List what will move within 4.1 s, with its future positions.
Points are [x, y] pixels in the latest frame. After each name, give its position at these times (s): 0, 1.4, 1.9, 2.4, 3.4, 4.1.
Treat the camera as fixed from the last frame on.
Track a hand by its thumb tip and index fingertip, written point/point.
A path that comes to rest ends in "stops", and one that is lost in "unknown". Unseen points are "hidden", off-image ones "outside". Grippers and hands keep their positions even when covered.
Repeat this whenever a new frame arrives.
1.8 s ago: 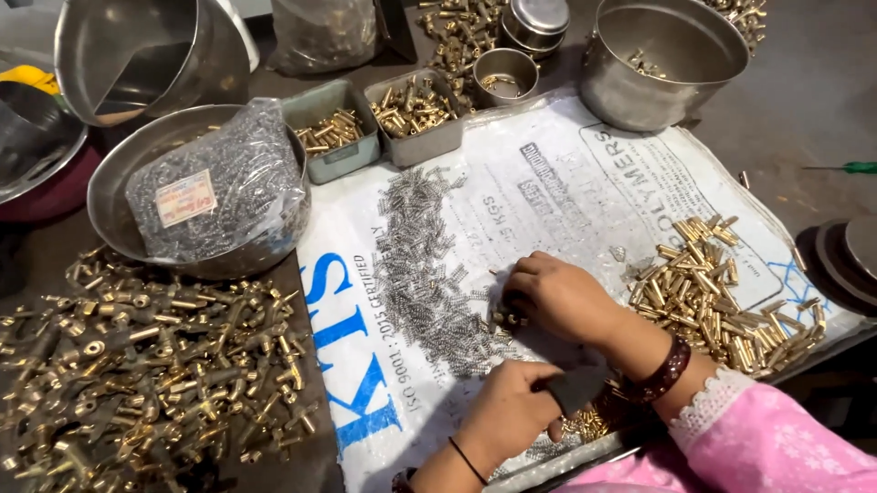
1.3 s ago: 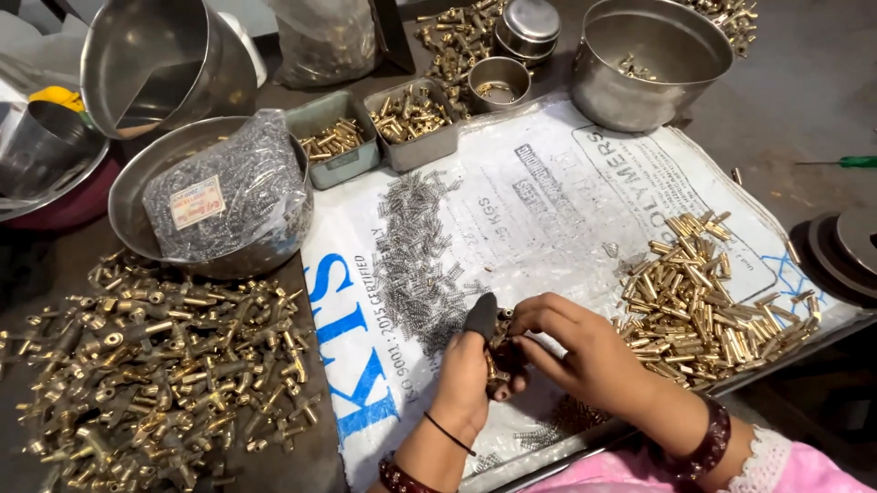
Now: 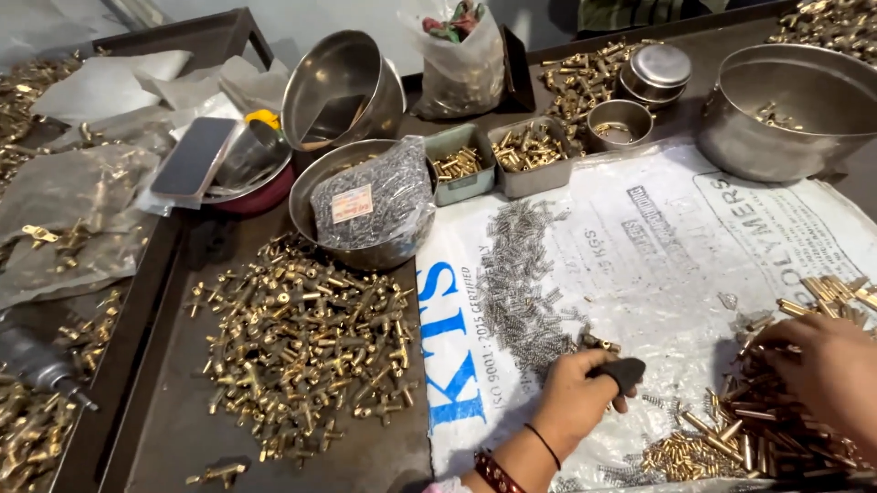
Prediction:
handful of brass valve bodies: [599, 352] [615, 369] [668, 433] [611, 421] [595, 364] [586, 363]
left hand: [622, 378]/[634, 376] [647, 394]/[650, 348] [694, 469]/[699, 454] [628, 387]/[640, 392] [623, 372]/[612, 362] [620, 375]/[615, 362]
right hand: [769, 359]/[760, 338] [640, 302]/[630, 286] [562, 307]/[558, 302] [670, 357]/[662, 340] [659, 359]/[655, 335] [806, 297]/[810, 283]

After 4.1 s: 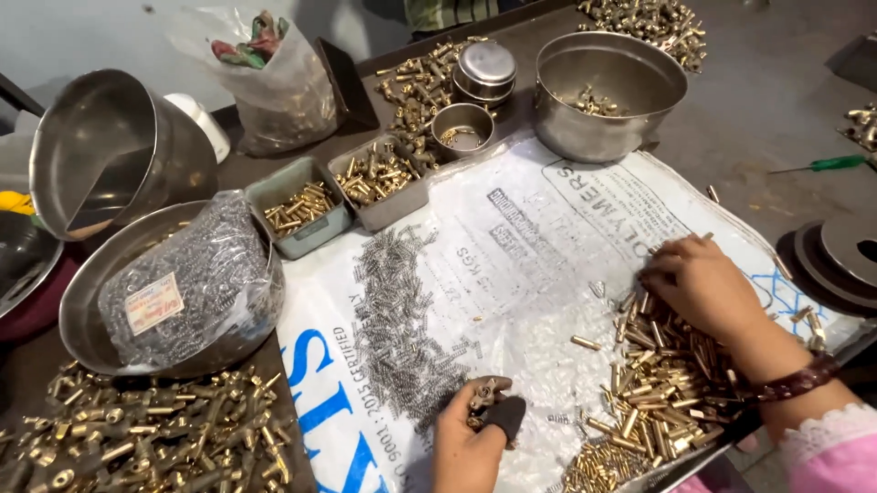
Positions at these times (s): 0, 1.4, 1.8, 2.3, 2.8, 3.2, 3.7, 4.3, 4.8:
steel bowl: [607, 96] [607, 96] [607, 96] [607, 96] [607, 96] [607, 96] [607, 96] [614, 88] [601, 185]
handful of brass valve bodies: [484, 400] [509, 412] [506, 436] [480, 421] [486, 429] [495, 440] [404, 415] hidden hidden
batch of brass valve bodies: [593, 101] [593, 101] [593, 101] [593, 101] [593, 101] [593, 101] [593, 101] [597, 100] [568, 288]
left hand: [517, 403]/[511, 389] [537, 429]/[541, 418] [517, 391]/[533, 415] [456, 361]/[500, 404] [471, 372]/[499, 409] [473, 374]/[506, 407] [379, 409]/[387, 387] [379, 375]/[380, 362] [480, 229]/[484, 220]
right hand: [652, 271]/[651, 257] [528, 404]/[523, 399] [506, 327]/[495, 317] [509, 340]/[499, 329] [514, 422]/[503, 407] [534, 398]/[529, 392] [587, 389]/[575, 382] [587, 168]/[584, 127] [660, 237]/[704, 187]

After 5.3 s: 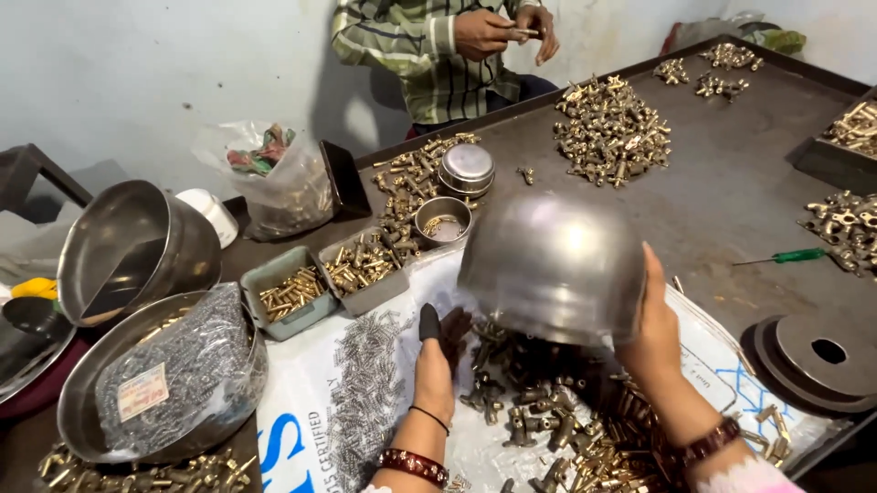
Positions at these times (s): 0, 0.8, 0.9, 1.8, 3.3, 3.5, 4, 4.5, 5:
steel bowl: [554, 266] [565, 217] stops
handful of brass valve bodies: hidden hidden hidden outside [439, 476] [439, 476] [444, 484] outside [459, 490]
left hand: [427, 313]/[465, 310] outside/[476, 465] outside outside [466, 480]/[463, 462] [461, 481]/[459, 460] [471, 487]/[470, 463] outside/[490, 491] outside/[486, 472]
right hand: [618, 295]/[635, 254] [541, 322]/[524, 307] [540, 331]/[524, 315] [564, 451]/[559, 416] outside outside [527, 463]/[513, 443] outside [593, 362]/[589, 352]

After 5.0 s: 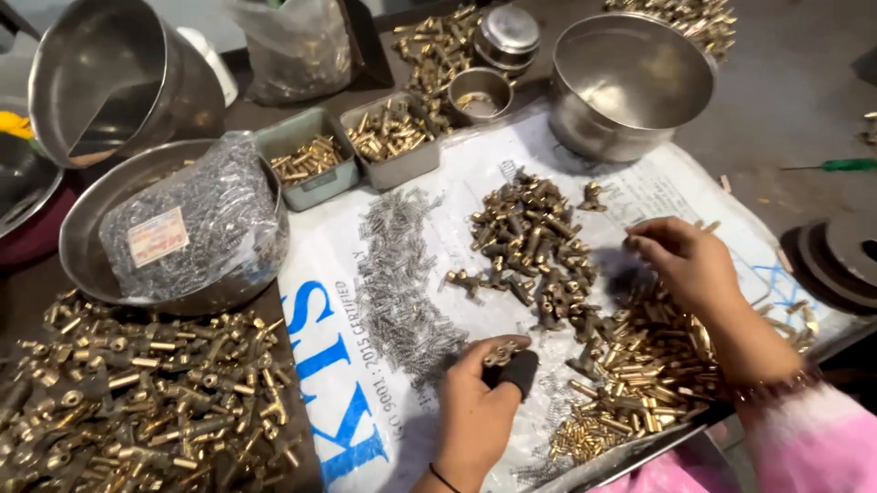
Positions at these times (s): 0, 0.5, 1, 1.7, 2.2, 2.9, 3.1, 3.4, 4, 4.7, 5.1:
handful of brass valve bodies: [499, 357] [537, 382] [499, 377] [509, 392] [500, 370] [489, 341] [519, 366] [524, 374] [489, 355] [544, 390] [507, 397]
left hand: [525, 363]/[526, 343] [542, 406]/[543, 376] [495, 346]/[523, 373] [499, 339]/[519, 378] [511, 356]/[529, 372] [510, 357]/[510, 340] [530, 384]/[527, 353] [534, 396]/[536, 362] [513, 361]/[516, 347] [544, 420]/[559, 388] [509, 352]/[531, 381]
right hand: [633, 251]/[629, 242] [563, 353]/[552, 354] [562, 347]/[555, 331] [537, 386]/[533, 371] [557, 348]/[559, 334] [554, 352]/[541, 334] [546, 347]/[546, 330] [547, 376]/[542, 363] [581, 378]/[575, 356] [565, 374]/[561, 372] [556, 363]/[548, 344]

